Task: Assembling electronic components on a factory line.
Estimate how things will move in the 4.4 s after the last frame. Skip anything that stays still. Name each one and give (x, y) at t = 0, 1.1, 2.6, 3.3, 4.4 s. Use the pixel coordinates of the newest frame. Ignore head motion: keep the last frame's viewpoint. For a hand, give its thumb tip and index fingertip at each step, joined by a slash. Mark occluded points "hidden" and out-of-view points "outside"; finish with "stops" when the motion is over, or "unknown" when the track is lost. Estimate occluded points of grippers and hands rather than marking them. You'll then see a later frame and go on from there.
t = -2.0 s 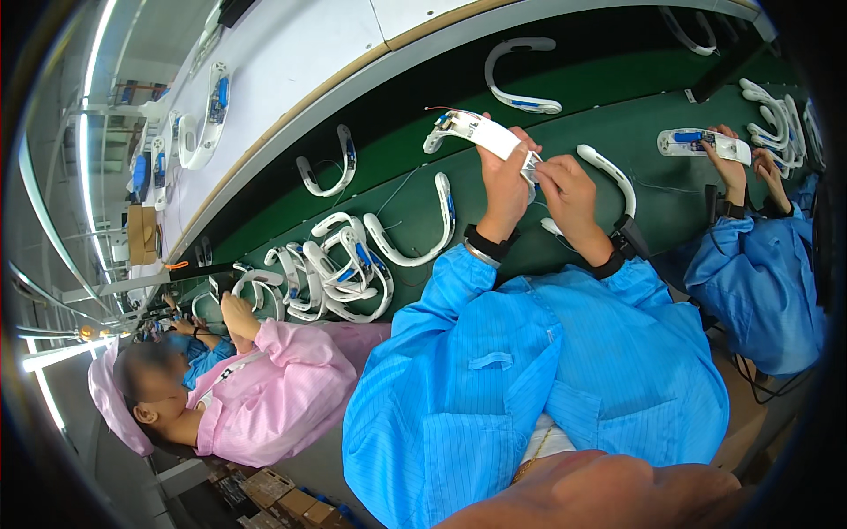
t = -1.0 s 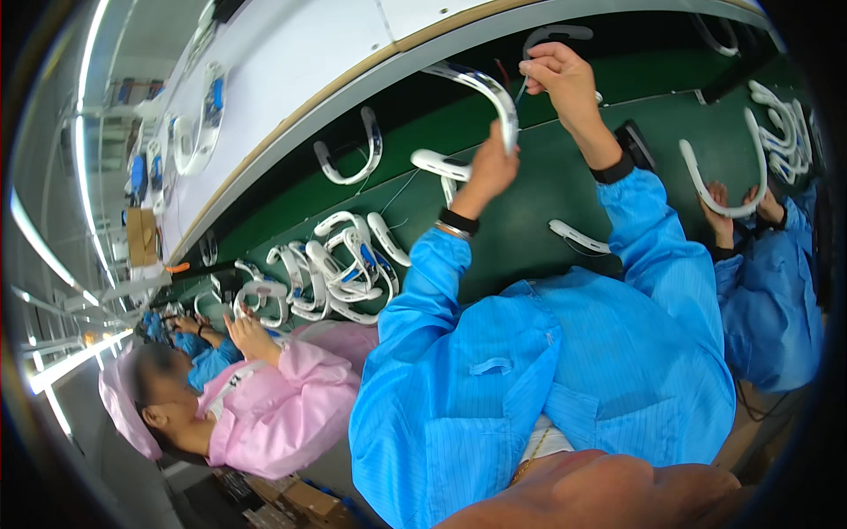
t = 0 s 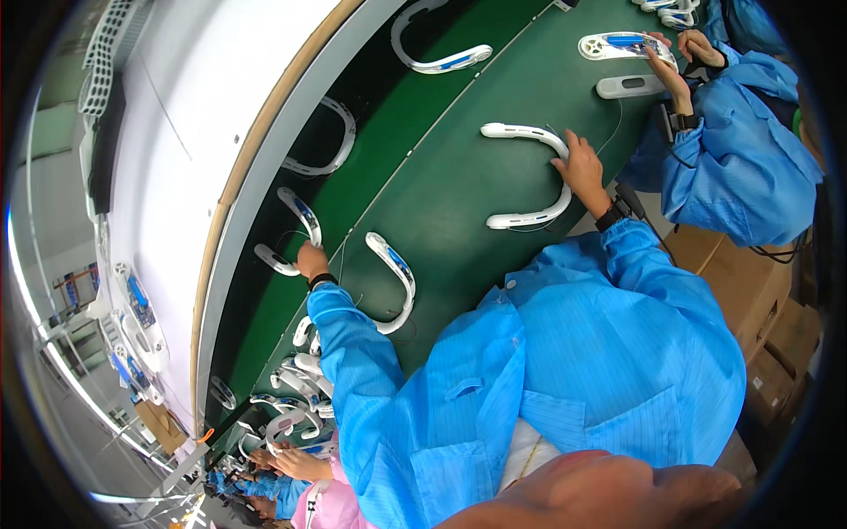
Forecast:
white U-shaped neck fan housing: (307, 258) (436, 385) (507, 522) (386, 423) (364, 380)
left hand: (319, 251)/(309, 250) (314, 251)/(331, 239) (313, 248)/(323, 227) (323, 244)/(338, 234) (337, 243)/(347, 229)
right hand: (560, 161)/(569, 139) (494, 248)/(478, 227) (506, 171)/(475, 185) (428, 252)/(427, 246) (434, 241)/(428, 238)

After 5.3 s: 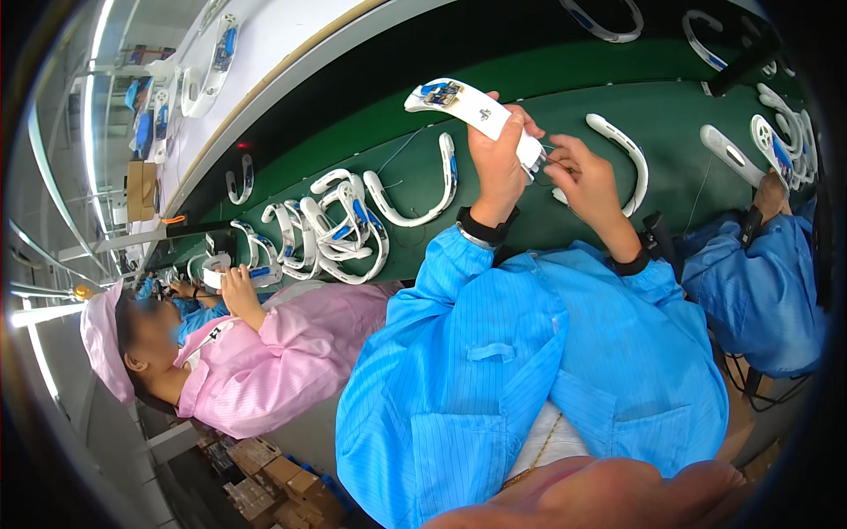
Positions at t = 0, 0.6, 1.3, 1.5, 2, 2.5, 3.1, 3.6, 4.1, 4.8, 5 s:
white U-shaped neck fan housing: (487, 116) (517, 140) (491, 143) (494, 143) (510, 148) (515, 146) (518, 143) (491, 116) (497, 114) (456, 129) (446, 126)
left hand: (519, 118)/(498, 98) (494, 106)/(492, 99) (467, 116)/(467, 111) (466, 113)/(468, 111) (481, 113)/(488, 108) (493, 110)/(503, 104) (497, 113)/(502, 106) (526, 128)/(509, 107) (524, 121)/(523, 108) (398, 97)/(407, 101) (386, 101)/(395, 103)
right hand: (550, 167)/(553, 148) (558, 166)/(562, 154) (541, 163)/(541, 156) (538, 165)/(536, 156) (543, 167)/(546, 157) (540, 157)/(542, 149) (556, 173)/(556, 149) (548, 186)/(541, 122) (491, 87)/(505, 90) (577, 193)/(557, 189) (646, 165)/(633, 151)

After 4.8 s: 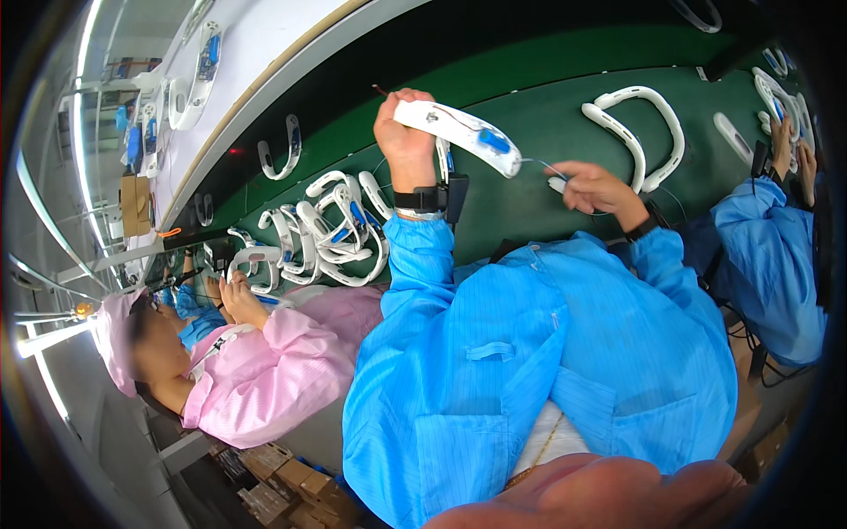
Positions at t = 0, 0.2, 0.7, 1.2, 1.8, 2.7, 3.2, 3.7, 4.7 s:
white U-shaped neck fan housing: (450, 126) (440, 124) (475, 124) (479, 129) (483, 134) (448, 169) (441, 176) (449, 167) (474, 141)
left hand: (389, 97)/(399, 100) (377, 101)/(386, 103) (424, 85)/(432, 91) (431, 87)/(439, 92) (428, 95)/(437, 98) (401, 130)/(408, 135) (398, 135)/(405, 141) (402, 133)/(410, 139) (428, 107)/(435, 112)
right hand: (576, 184)/(555, 181) (645, 154)/(631, 140) (528, 182)/(546, 186) (531, 182)/(549, 185) (532, 185)/(545, 187) (486, 220)/(498, 222) (473, 227)/(489, 232) (491, 215)/(505, 219) (517, 179)/(525, 186)

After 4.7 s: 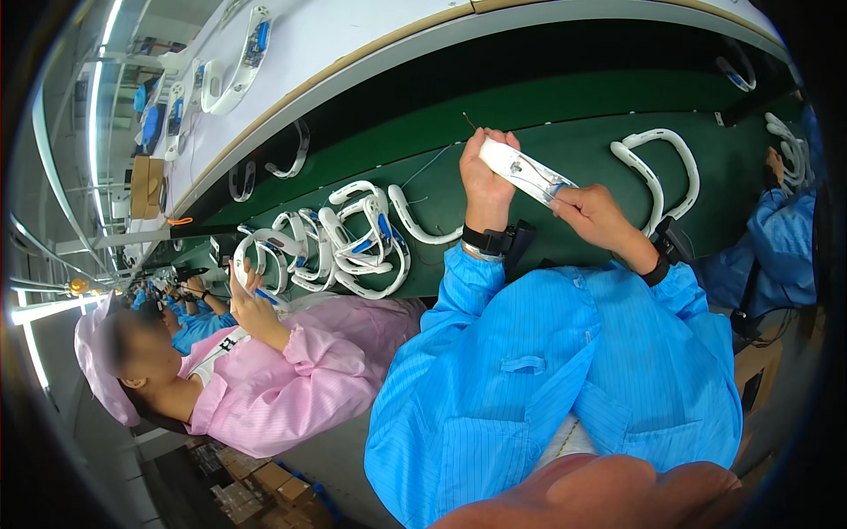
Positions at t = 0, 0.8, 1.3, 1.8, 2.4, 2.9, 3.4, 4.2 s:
white U-shaped neck fan housing: (520, 169) (507, 149) (491, 138) (501, 140) (504, 143) (516, 143) (556, 148) (529, 120)
left hand: (478, 131)/(485, 137) (503, 134)/(501, 130) (527, 138)/(508, 128) (534, 158)/(522, 138) (524, 152)/(511, 142) (539, 174)/(531, 157) (564, 193)/(558, 178) (539, 144)/(541, 133)
right hand: (557, 209)/(563, 216) (555, 201)/(559, 190) (557, 184)/(554, 161) (535, 160)/(513, 134) (544, 224)/(554, 216) (538, 176)/(535, 157) (555, 124)/(560, 131) (631, 141)/(637, 130)

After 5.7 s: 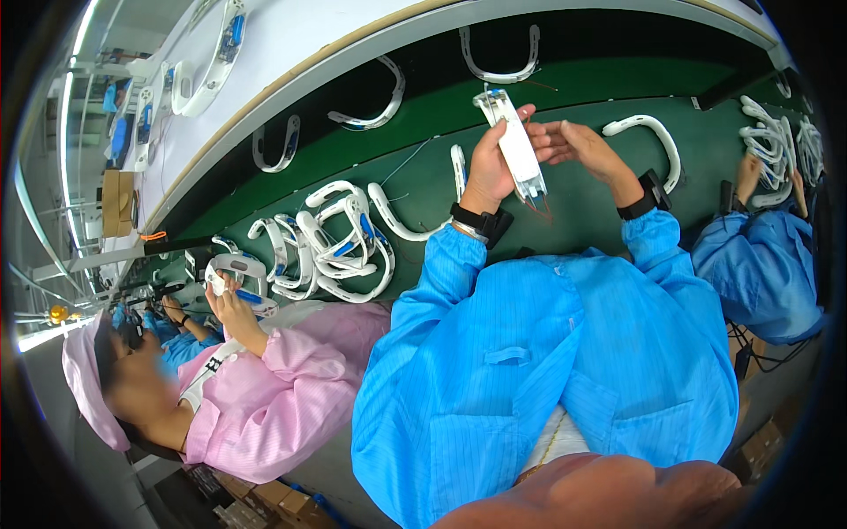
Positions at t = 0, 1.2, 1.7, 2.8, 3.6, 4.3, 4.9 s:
white U-shaped neck fan housing: (515, 147) (499, 138) (494, 145) (522, 153) (516, 136) (524, 144) (525, 148)
left hand: (505, 125)/(530, 113) (454, 100)/(467, 98) (454, 103)/(456, 99) (489, 114)/(492, 110) (535, 135)/(520, 111) (483, 106)/(494, 109) (483, 109)/(496, 113)
right hand: (562, 122)/(537, 133) (613, 127)/(596, 103) (601, 171)/(584, 151) (554, 166)/(562, 172) (571, 159)/(568, 159) (574, 167)/(573, 168) (567, 172)/(571, 176)

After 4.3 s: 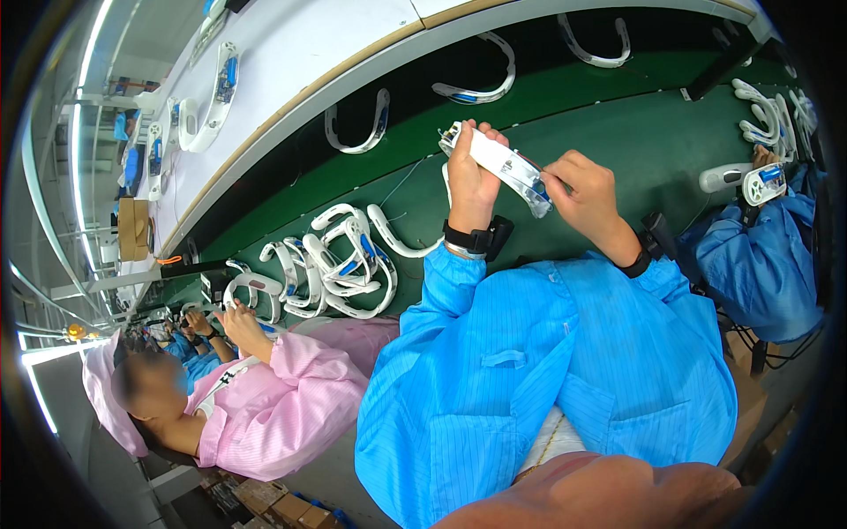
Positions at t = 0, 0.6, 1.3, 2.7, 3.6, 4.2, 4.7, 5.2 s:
white U-shaped neck fan housing: (500, 161) (502, 165) (503, 163) (533, 164) stops
left hand: (462, 126)/(474, 128) (463, 129)/(476, 132) (472, 132)/(484, 133) (520, 138)/(525, 139) (514, 135)/(517, 135) (538, 140)/(529, 131) (534, 136)/(524, 129) (523, 137)/(515, 129)
right hand: (552, 179)/(552, 180) (547, 184)/(551, 188) (544, 181)/(550, 185) (558, 178)/(564, 178) (564, 173)/(564, 154) (578, 180)/(579, 165) (576, 182)/(579, 164) (568, 188)/(568, 170)

